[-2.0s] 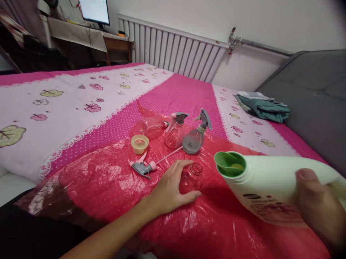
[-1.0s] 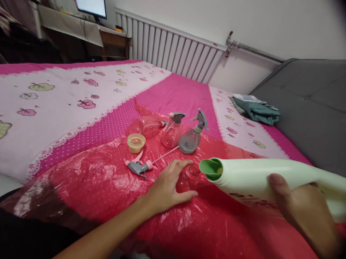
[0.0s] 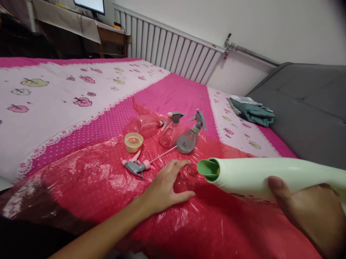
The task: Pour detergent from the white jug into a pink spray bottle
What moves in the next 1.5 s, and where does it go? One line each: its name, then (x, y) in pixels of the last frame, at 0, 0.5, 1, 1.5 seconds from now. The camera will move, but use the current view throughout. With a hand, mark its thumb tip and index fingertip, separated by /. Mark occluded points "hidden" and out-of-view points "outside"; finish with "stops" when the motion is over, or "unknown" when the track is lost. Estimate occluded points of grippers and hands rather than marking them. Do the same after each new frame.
right hand: (266, 174)/(268, 173) (264, 174)/(271, 176) (265, 175)/(272, 175) (266, 175)/(276, 175)

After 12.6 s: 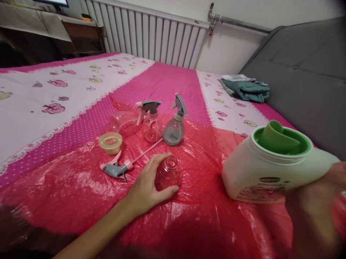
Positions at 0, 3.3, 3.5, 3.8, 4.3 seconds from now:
white detergent jug with green spout: (270, 169) hidden hidden (258, 166) (256, 161)

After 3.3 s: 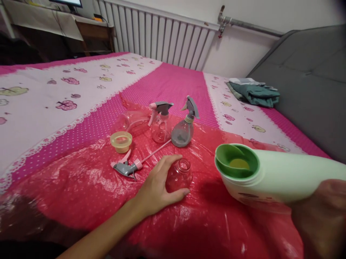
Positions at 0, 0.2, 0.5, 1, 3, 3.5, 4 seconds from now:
white detergent jug with green spout: hidden hidden (272, 173) (271, 168) (272, 165) hidden hidden

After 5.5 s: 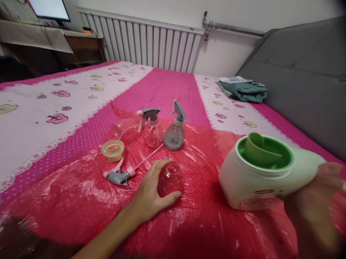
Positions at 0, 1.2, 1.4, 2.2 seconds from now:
right hand: (338, 154)/(304, 171) (323, 158)/(303, 175) (329, 157)/(301, 174) (325, 162)/(285, 169)

